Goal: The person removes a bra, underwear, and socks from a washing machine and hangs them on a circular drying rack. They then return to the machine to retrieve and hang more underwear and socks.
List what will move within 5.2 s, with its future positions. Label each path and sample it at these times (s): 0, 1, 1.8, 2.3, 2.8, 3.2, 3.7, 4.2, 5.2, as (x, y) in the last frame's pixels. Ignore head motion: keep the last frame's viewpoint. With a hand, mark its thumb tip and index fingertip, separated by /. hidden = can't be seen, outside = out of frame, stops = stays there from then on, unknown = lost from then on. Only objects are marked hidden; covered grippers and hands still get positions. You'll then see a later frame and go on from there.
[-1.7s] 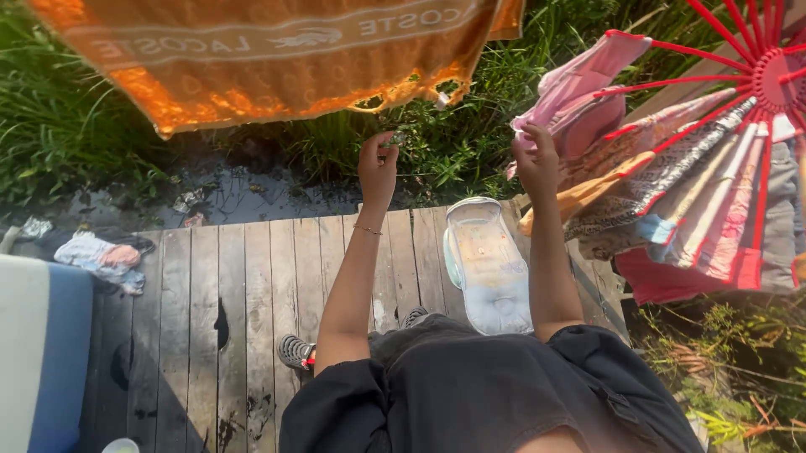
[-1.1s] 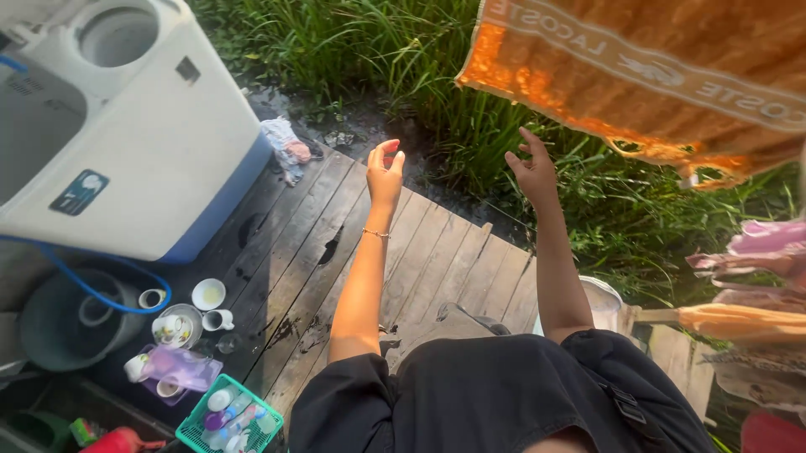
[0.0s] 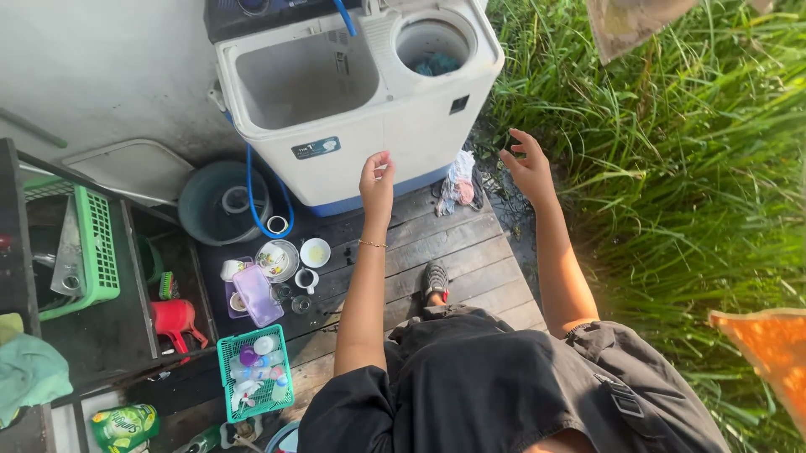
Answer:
light blue underwear: (436, 63) (436, 63) (454, 74) (463, 68) (469, 55) (549, 169) (577, 354) (524, 447) outside
left hand: (392, 163)/(389, 155) (424, 110)/(422, 104) (441, 107)/(442, 100) (453, 114)/(455, 109) (495, 151)/(496, 144) (536, 192)/(539, 190) (569, 316)/(580, 313) (530, 447)/(546, 446) outside
right hand: (502, 154)/(511, 132) (480, 98)/(485, 83) (475, 122)/(480, 108) (481, 116)/(482, 117) (527, 120)/(530, 122) (611, 218)/(608, 225) (619, 378)/(625, 381) outside outside

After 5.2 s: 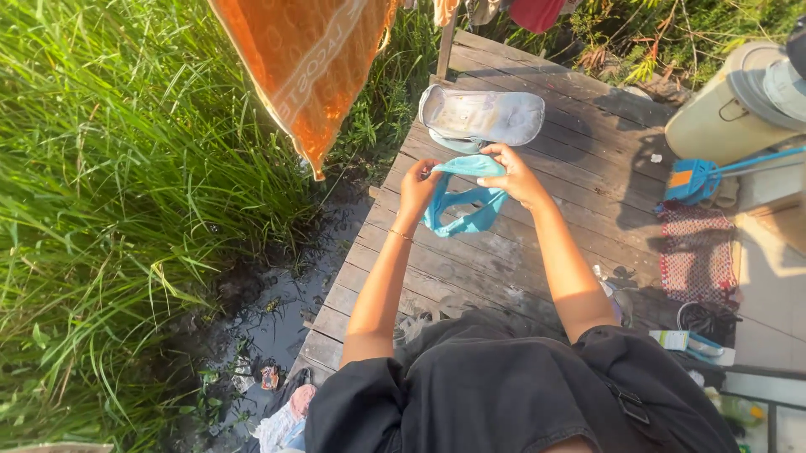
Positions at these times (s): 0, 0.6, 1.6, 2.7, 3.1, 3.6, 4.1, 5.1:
light blue underwear: (463, 191) (515, 180) (592, 111) (589, 70) (572, 53) (578, 53) (593, 60) (601, 70)
left hand: (440, 170)/(439, 165) (491, 157)/(486, 160) (590, 116)/(575, 120) (579, 40)/(582, 34) (589, 42)/(596, 28) (584, 43)/(594, 24) (580, 53)/(580, 55) (593, 52)/(591, 57)
right hand: (480, 181)/(482, 157) (558, 161)/(557, 156) (630, 91)/(625, 80) (627, 59)/(623, 48) (592, 46)/(593, 41) (592, 35)/(594, 34) (632, 23)/(633, 21) (629, 47)/(626, 45)

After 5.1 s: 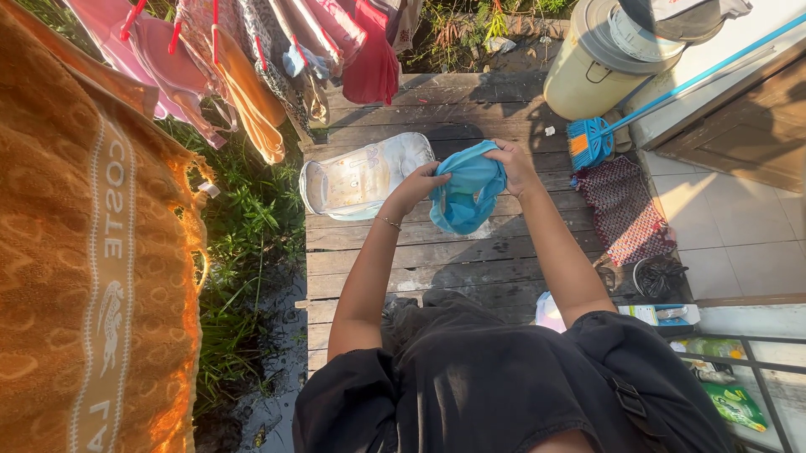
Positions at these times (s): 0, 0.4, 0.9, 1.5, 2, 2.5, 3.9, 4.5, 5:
light blue underwear: (467, 187) (442, 182) (467, 192) (514, 214) (526, 243) (471, 235) (362, 136) (320, 99) (300, 110)
left hand: (450, 175)/(451, 173) (450, 153)/(454, 150) (448, 193)/(452, 162) (461, 198)/(458, 191) (500, 254)/(499, 249) (446, 227)/(458, 224) (354, 98)/(350, 92) (257, 71)/(250, 48) (212, 70)/(205, 54)
right hand: (486, 153)/(482, 151) (469, 189)/(469, 175) (499, 165)/(495, 168) (544, 177)/(537, 181) (571, 215)/(567, 211) (502, 195)/(501, 193) (384, 150)/(382, 155) (383, 78)/(380, 72) (343, 92)/(341, 90)

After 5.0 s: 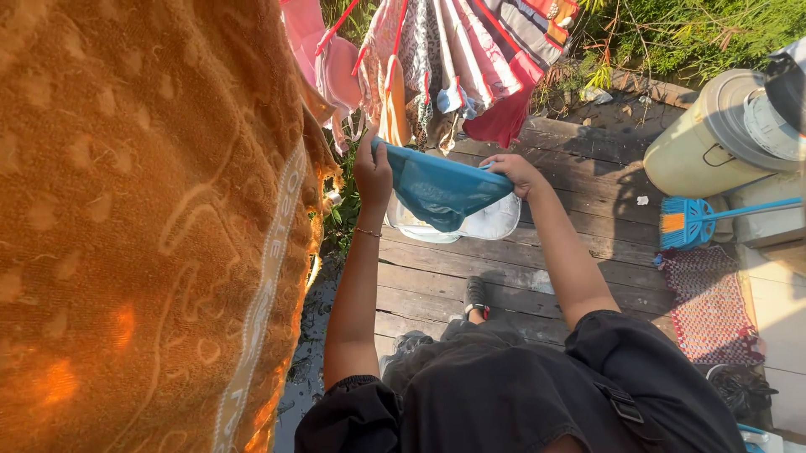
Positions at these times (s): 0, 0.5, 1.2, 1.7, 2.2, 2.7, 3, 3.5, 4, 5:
light blue underwear: (443, 185) (422, 165) (422, 151) (428, 135) (389, 103) outside outside (340, 7) (352, 7) (360, 14)
red circular drying rack: (435, 15) (435, 15) outside outside outside outside outside outside stops
left hand: (379, 143)/(375, 126) (378, 132)/(381, 139) (394, 112)/(385, 115) (395, 86)/(387, 94) (354, 44)/(354, 51) outside outside outside outside outside/(349, 1)
right hand: (484, 169)/(479, 164) (447, 111)/(443, 117) (451, 81)/(446, 73) (493, 47)/(494, 33) (449, 20)/outside (403, 17)/(402, 9) (397, 3)/outside outside outside outside

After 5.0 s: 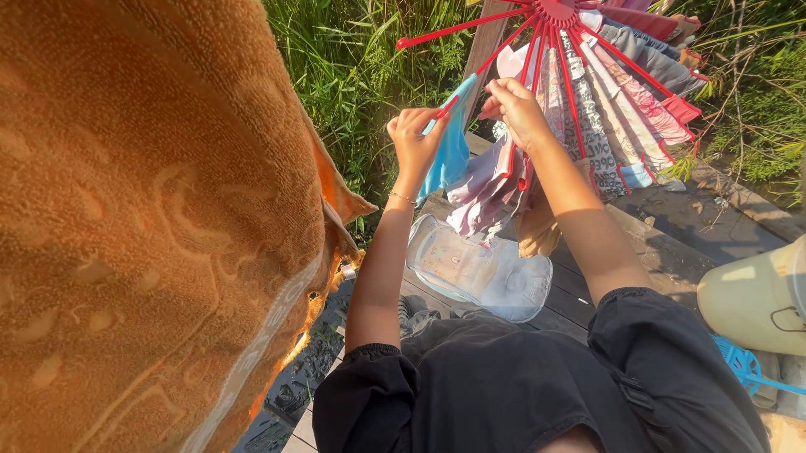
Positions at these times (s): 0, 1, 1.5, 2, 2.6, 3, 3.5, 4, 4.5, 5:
light blue underwear: (448, 141) (409, 174) (409, 174) (409, 174) hidden hidden hidden hidden hidden hidden
left hand: (448, 116)/(441, 114) (449, 196)/(447, 189) (405, 264)/(406, 257) (331, 392)/(331, 381) outside outside outside outside outside outside
right hand: (495, 84)/(487, 90) (525, 167)/(513, 170) (505, 234)/(497, 228) (423, 304)/(418, 286) outside outside outside outside outside outside

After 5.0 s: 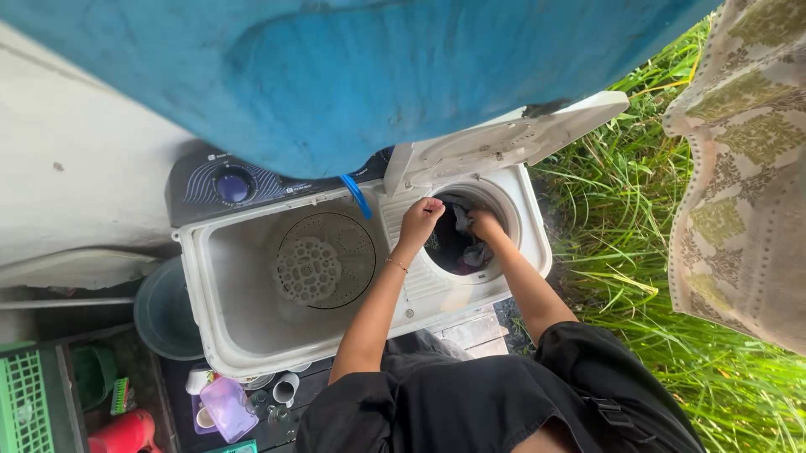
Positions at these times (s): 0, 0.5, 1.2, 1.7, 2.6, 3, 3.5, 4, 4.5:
light grey underwear: (462, 219) (460, 217) (511, 246) (562, 387) outside outside outside outside outside
left hand: (443, 207)/(440, 204) (452, 206)/(450, 204) (479, 227)/(480, 219) (526, 313)/(529, 305) outside outside outside outside outside
right hand: (464, 223)/(462, 209) (471, 218)/(472, 211) (538, 233)/(535, 225) (586, 353)/(585, 345) outside outside outside outside outside

